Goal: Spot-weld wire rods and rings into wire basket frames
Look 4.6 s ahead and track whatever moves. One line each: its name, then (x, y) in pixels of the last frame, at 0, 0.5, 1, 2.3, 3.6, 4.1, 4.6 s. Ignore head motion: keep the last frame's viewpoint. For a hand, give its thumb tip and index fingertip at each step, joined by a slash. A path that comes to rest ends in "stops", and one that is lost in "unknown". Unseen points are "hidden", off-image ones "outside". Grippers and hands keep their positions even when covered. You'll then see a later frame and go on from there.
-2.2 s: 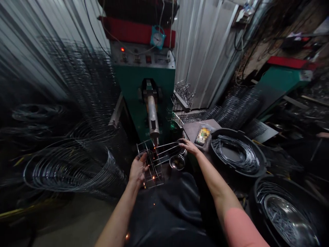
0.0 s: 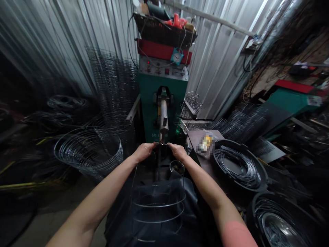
wire basket frame with arched handle: (158, 202) (160, 199) (160, 200) (156, 200) (150, 208) (140, 193) (141, 194)
left hand: (154, 150)/(159, 145) (154, 148)/(158, 146) (155, 147)/(159, 145) (121, 206)/(125, 198) (126, 218)/(125, 210) (130, 206)/(136, 192) (137, 200)/(130, 194)

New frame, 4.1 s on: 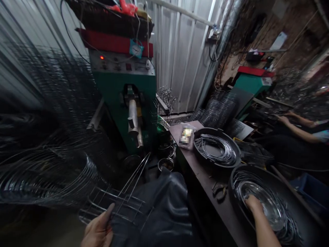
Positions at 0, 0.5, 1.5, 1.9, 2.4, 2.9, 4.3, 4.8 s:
wire basket frame with arched handle: (118, 204) (120, 206) (119, 188) (124, 184) (123, 176) (120, 177) (129, 193) (121, 196)
small bent wire piece: hidden (227, 175) (145, 158) (143, 152) (141, 148) hidden hidden hidden
left hand: (107, 223)/(112, 206) (114, 214)/(107, 210) (115, 193)/(104, 187) (119, 184)/(109, 181) (119, 175)/(109, 175) (120, 175)/(110, 174) (124, 230)/(119, 218) (109, 206)/(107, 206)
right hand: (245, 198)/(247, 200) (225, 175)/(225, 177) (144, 157)/(146, 161) (143, 152)/(145, 156) (141, 148)/(143, 151) (142, 174)/(142, 175) (219, 173)/(217, 173) unknown

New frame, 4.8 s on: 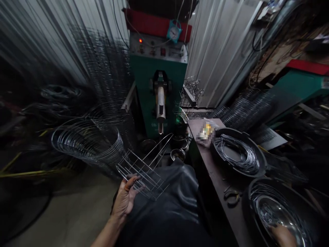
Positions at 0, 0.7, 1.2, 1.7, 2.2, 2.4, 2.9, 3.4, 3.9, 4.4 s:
wire basket frame with arched handle: (143, 174) (143, 169) (142, 172) (142, 177) (144, 176) (144, 174) (146, 166) (147, 158) (145, 158) (143, 157)
small bent wire piece: hidden (254, 192) (167, 151) (165, 152) (165, 151) (164, 147) (164, 141) (163, 135) hidden hidden
left hand: (134, 179)/(133, 178) (138, 175)/(135, 174) (136, 180)/(135, 178) (133, 177)/(123, 170) (162, 157)/(161, 151) (162, 153)/(160, 149) (161, 146)/(161, 144) (160, 140)/(159, 140) (161, 139)/(158, 140) (158, 136)/(155, 137)

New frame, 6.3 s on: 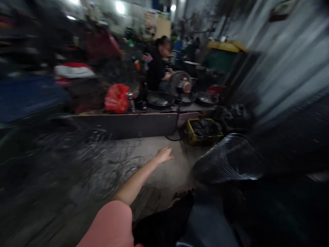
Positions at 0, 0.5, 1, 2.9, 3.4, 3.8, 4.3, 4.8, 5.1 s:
curved wire basket frame: hidden (242, 155) (285, 237) hidden outside outside outside outside outside
left hand: (173, 157)/(171, 152) (247, 179)/(245, 177) (305, 202)/(292, 194) unknown

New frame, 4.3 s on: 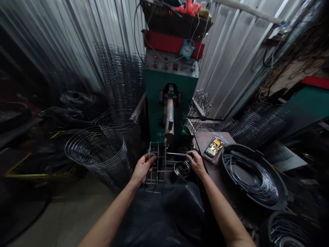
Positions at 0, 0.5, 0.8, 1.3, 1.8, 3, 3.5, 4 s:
curved wire basket frame: (155, 167) (157, 163) (158, 162) (157, 162) (157, 162) (158, 162) (158, 160) (159, 158)
U-shaped wire handle: (179, 159) (179, 155) (179, 154) (179, 153) (179, 153) (178, 153) (177, 151) (178, 148)
left hand: (157, 157)/(155, 155) (158, 153)/(155, 153) (159, 151)/(157, 152) (160, 151)/(157, 152) (160, 150)/(156, 151) (159, 152)/(157, 152) (159, 149)/(156, 150) (160, 145)/(157, 146)
right hand: (187, 155)/(186, 155) (186, 151)/(186, 152) (187, 149)/(186, 151) (186, 149)/(186, 150) (190, 151)/(189, 150) (182, 153)/(180, 153) (181, 152)/(179, 152) (181, 147)/(179, 148)

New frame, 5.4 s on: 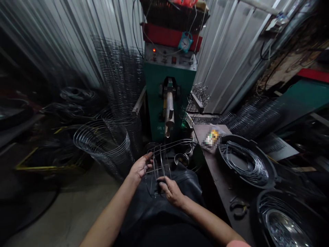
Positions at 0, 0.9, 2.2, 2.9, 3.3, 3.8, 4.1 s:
curved wire basket frame: (157, 170) (160, 168) (162, 153) (163, 152) (163, 151) (161, 149) (161, 147)
U-shaped wire handle: (180, 146) (183, 160) (177, 143) (177, 141) (178, 141) (176, 138) (176, 137)
right hand: (160, 183)/(156, 182) (180, 143)/(175, 151) (177, 138)/(178, 140) (177, 136)/(178, 138) (180, 142)/(182, 144) (176, 138)/(177, 140) (175, 136)/(177, 139)

